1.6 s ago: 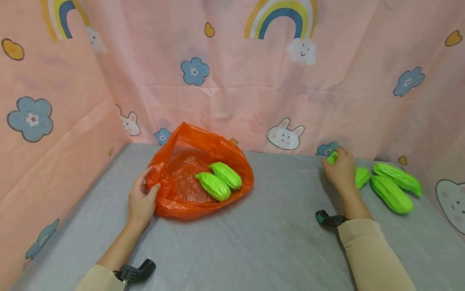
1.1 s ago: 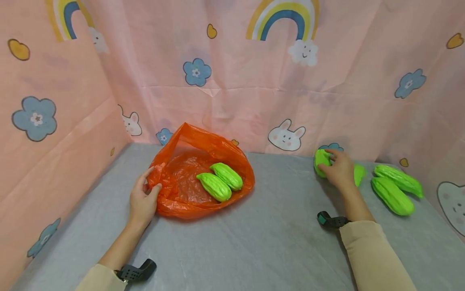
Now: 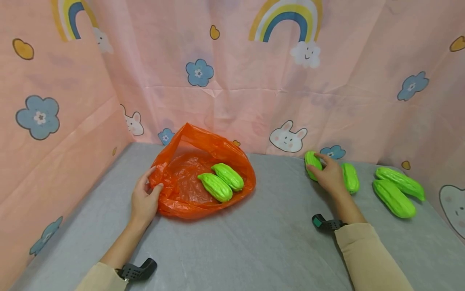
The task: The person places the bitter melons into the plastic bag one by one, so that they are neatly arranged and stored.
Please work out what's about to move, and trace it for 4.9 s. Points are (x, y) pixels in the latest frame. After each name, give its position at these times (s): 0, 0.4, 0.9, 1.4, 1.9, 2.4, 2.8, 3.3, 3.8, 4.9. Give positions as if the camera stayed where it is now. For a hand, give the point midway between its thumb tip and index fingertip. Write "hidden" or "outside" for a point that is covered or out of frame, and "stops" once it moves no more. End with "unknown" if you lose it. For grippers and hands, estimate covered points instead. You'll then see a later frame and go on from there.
green bitter melon: (313, 165) (309, 161) (293, 155) (272, 155) (249, 154) (233, 154) (219, 155) (215, 160) (211, 166) (198, 184)
right hand: (318, 159) (313, 156) (295, 153) (275, 151) (252, 153) (236, 152) (222, 154) (218, 159) (213, 165) (201, 185)

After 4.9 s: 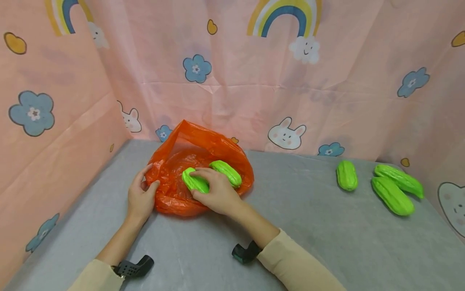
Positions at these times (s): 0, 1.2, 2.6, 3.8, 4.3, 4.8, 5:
green bitter melon: (195, 181) (196, 181) (194, 186) (198, 195) stops
right hand: (198, 182) (198, 182) (195, 189) (206, 175) (244, 150) (276, 146) (291, 148)

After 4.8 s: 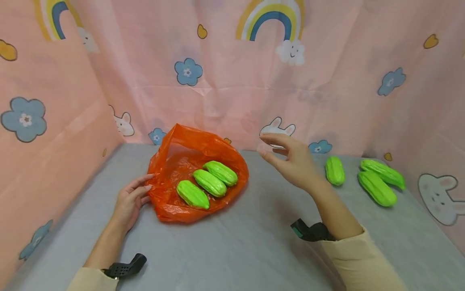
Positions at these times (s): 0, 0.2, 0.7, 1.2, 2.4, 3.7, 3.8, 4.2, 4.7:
green bitter melon: (335, 171) (335, 171) (335, 171) (335, 171) (335, 170) (334, 170) (334, 169) (331, 163) (324, 156)
right hand: (266, 144) (281, 146) (308, 150) (325, 147) (340, 161) (341, 164) (341, 163) (337, 158) (329, 152)

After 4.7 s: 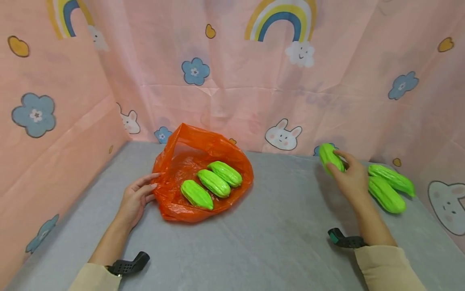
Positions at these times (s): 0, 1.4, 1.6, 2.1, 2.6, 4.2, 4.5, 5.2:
green bitter melon: (331, 159) (281, 152) (267, 153) (247, 153) (229, 153) (220, 168) stops
right hand: (336, 155) (286, 151) (272, 154) (252, 152) (234, 152) (226, 168) (226, 168) (231, 161)

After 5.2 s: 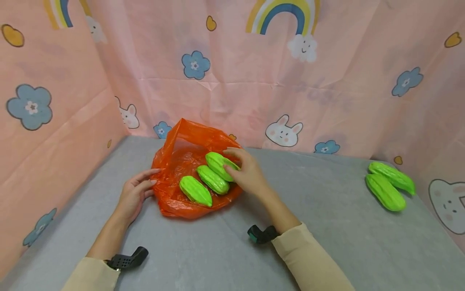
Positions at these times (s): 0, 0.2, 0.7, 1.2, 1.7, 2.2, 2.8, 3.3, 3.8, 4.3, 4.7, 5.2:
green bitter melon with pointed tip: (386, 192) (386, 192) (386, 192) (386, 192) (386, 192) (386, 192) (386, 192) (382, 190) (389, 189) (385, 187) (383, 186) (369, 176)
right hand: (231, 158) (235, 154) (248, 154) (284, 158) (326, 160) (362, 164) (371, 169) (381, 173) (386, 178) (385, 182) (384, 181) (370, 174)

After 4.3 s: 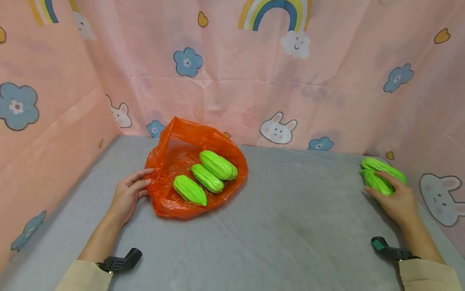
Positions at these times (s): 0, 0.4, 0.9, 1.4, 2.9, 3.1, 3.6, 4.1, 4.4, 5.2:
green bitter melon with pointed tip: (378, 183) (375, 181) (362, 172) (327, 173) (231, 155) (221, 157) (199, 168) (196, 173) (196, 176) (195, 179)
right hand: (377, 178) (376, 177) (362, 170) (327, 169) (236, 152) (226, 155) (203, 166) (199, 171) (198, 173) (197, 176)

